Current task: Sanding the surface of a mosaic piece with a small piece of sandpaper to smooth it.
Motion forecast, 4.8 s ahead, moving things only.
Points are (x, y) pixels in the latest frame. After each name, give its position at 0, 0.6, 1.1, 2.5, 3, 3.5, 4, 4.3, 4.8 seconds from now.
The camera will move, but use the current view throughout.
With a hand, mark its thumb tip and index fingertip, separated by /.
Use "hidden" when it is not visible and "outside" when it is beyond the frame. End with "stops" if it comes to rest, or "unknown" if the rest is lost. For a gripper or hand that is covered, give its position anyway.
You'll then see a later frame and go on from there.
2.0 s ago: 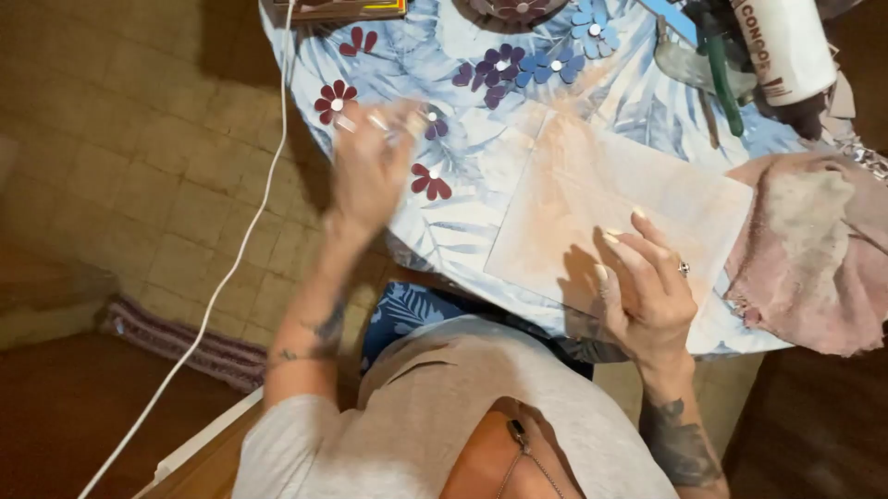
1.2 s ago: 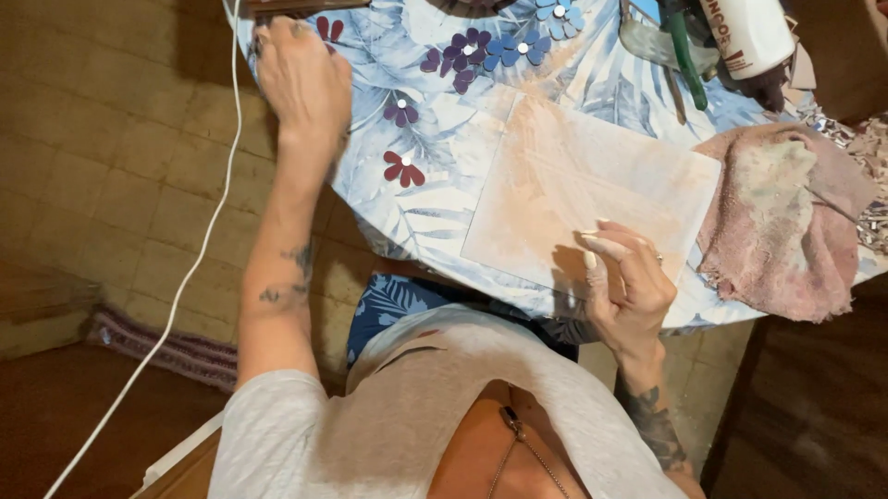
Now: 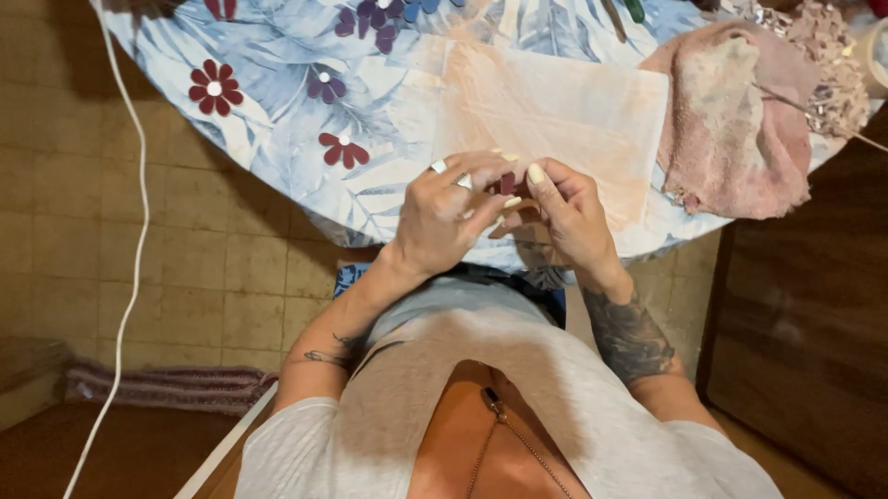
dark red petal-shaped mosaic piece: (508, 183) (515, 188) hidden hidden hidden hidden (581, 161) (563, 166) (547, 176)
left hand: (511, 196)/(512, 174) (511, 209)/(505, 179) (519, 240)/(524, 192) (522, 259)/(526, 190) (526, 266)/(526, 192) (524, 266)/(524, 192) (525, 247)/(517, 179) (535, 193)/(542, 148) (551, 185)/(540, 183)
right hand: (521, 175)/(501, 187) (511, 186)/(513, 198) (576, 212)/(584, 211) (548, 181)/(558, 181) (593, 216)/(600, 217) (499, 124)/(512, 127) (588, 152)/(578, 170) (569, 154)/(564, 179) (547, 172)/(550, 183)

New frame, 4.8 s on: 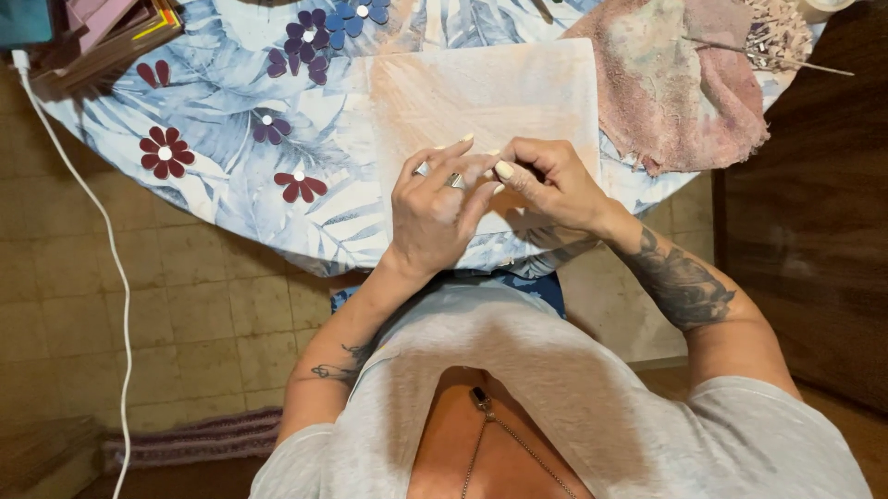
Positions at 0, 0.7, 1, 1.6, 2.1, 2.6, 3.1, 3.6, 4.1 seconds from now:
left hand: (498, 182)/(488, 182) (481, 245)/(471, 187) (484, 256)/(470, 190) (486, 254)/(471, 188) (493, 181)/(481, 180) (491, 207)/(480, 174) (476, 244)/(466, 185) stops
right hand: (493, 170)/(500, 180) (422, 91)/(431, 92) (555, 189)/(557, 188) (539, 187)/(541, 183) (499, 168)/(506, 177) (517, 173)/(527, 180) (388, 64)/(405, 81) (484, 169)/(494, 161) (544, 175)/(551, 171)

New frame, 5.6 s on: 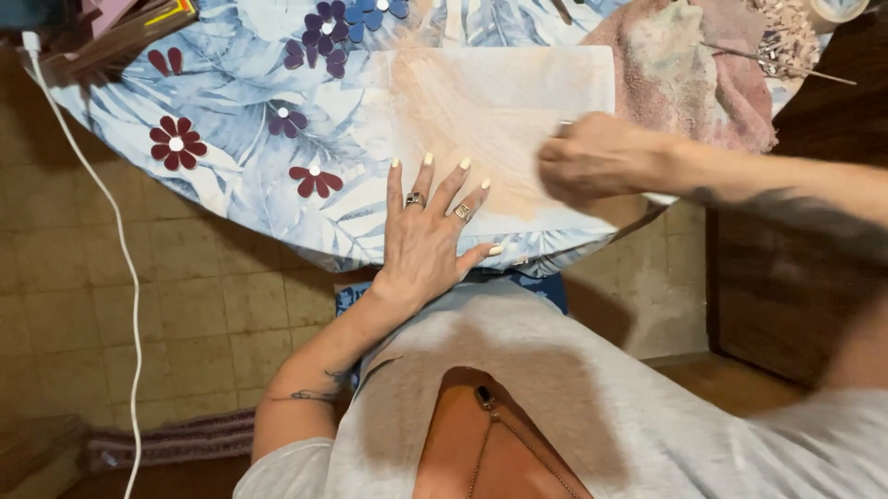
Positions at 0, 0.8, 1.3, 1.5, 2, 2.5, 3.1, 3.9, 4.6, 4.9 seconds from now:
left hand: (496, 248)/(485, 190) (516, 187)/(514, 177) (499, 235)/(487, 174) (500, 236)/(484, 173) (498, 240)/(485, 174) (502, 204)/(488, 167) (511, 191)/(505, 168) (501, 235)/(489, 177) (506, 243)/(487, 181) (506, 245)/(488, 181)
right hand: (565, 185)/(573, 177) (520, 172)/(532, 181) (428, 82)/(445, 92) (463, 137)/(485, 140) (418, 79)/(422, 76) (537, 157)/(546, 167) (517, 177)/(528, 178) (546, 177)/(567, 187) (559, 192)/(560, 188) (572, 181)/(584, 184)

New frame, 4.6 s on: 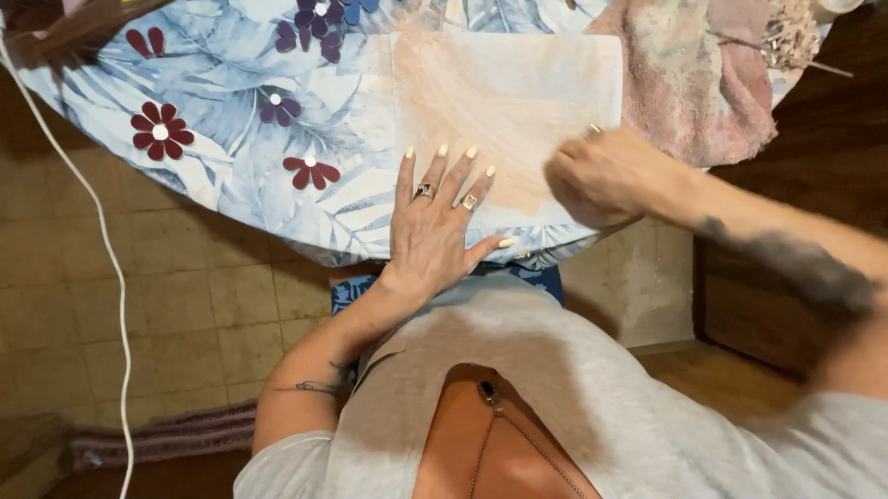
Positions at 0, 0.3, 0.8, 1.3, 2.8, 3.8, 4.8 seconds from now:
left hand: (510, 238)/(491, 174) (510, 239)/(492, 174) (505, 238)/(494, 170) (512, 246)/(490, 172) (507, 245)/(489, 171) (522, 184)/(537, 139) (492, 224)/(495, 176)
right hand: (564, 185)/(565, 181) (576, 174)/(587, 177) (428, 41)/(436, 39) (511, 149)/(519, 145) (398, 45)/(418, 51) (530, 153)/(529, 178) (430, 68)/(452, 85)

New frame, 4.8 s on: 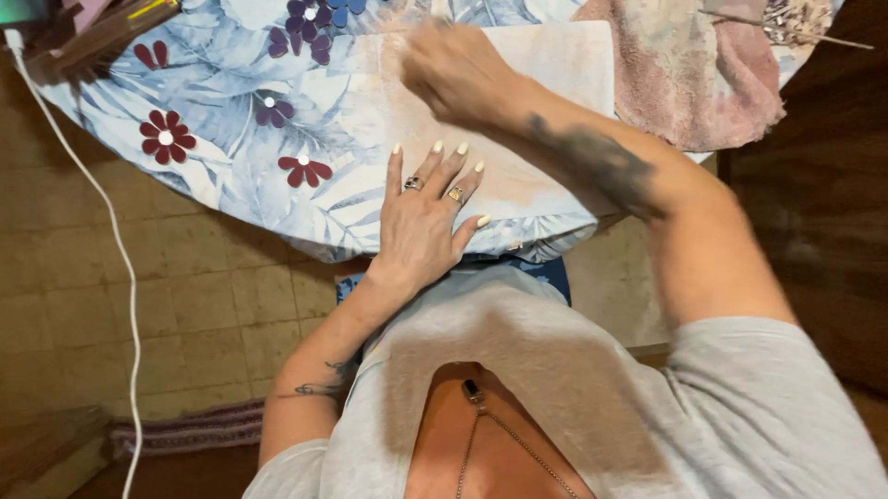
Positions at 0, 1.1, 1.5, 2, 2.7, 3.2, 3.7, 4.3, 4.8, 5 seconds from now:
dark red petal-shaped mosaic piece: hidden hidden (493, 146) (488, 161) (486, 168) hidden hidden hidden (516, 145) (494, 148)
left hand: (479, 217)/(479, 169) (486, 221)/(480, 170) (484, 159)/(491, 122) (479, 152)/(495, 147) (489, 182)/(480, 170) (488, 214)/(476, 159) (492, 224)/(475, 162) (495, 232)/(475, 163) (476, 161)/(485, 121) (478, 149)/(498, 121)
right hand: (412, 65)/(435, 81) (610, 128)/(616, 133) (500, 142)/(490, 164) (496, 153)/(498, 178) (487, 158)/(496, 185) (567, 162)/(576, 170) (502, 131)/(514, 129) (454, 104)/(467, 101) (524, 150)/(511, 158) (504, 146)/(491, 161)

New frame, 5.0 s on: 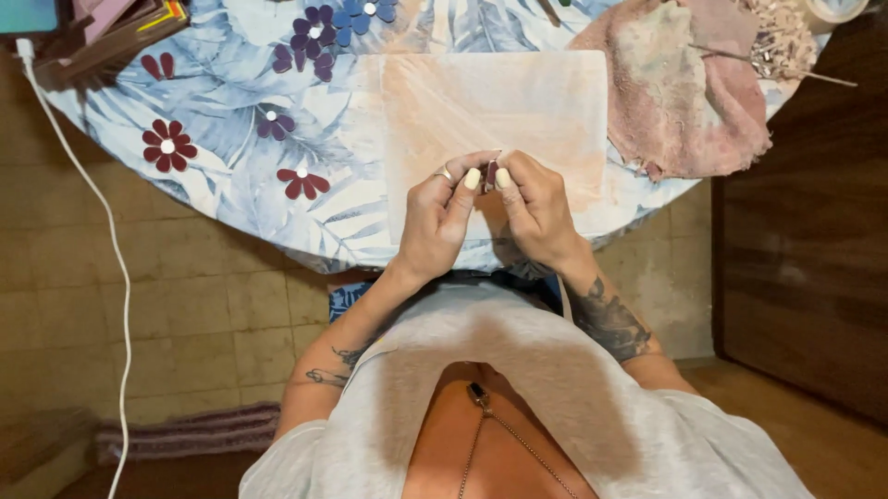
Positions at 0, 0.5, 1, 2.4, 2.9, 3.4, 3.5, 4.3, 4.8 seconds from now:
dark red petal-shaped mosaic piece: (491, 173) (492, 190) (491, 195) hidden hidden hidden hidden hidden hidden
left hand: (476, 175)/(496, 149) (481, 178)/(496, 182) (483, 202)/(476, 200) (468, 199)/(450, 209) (489, 229)/(480, 178) (500, 248)/(479, 180) stops
right hand: (501, 172)/(488, 186) (502, 182)/(493, 203) (500, 182)/(495, 206) (475, 188)/(489, 202) (466, 137)/(476, 130) (551, 147)/(546, 141) (567, 147)/(573, 144) (462, 144)/(469, 139) (541, 146)/(549, 142)

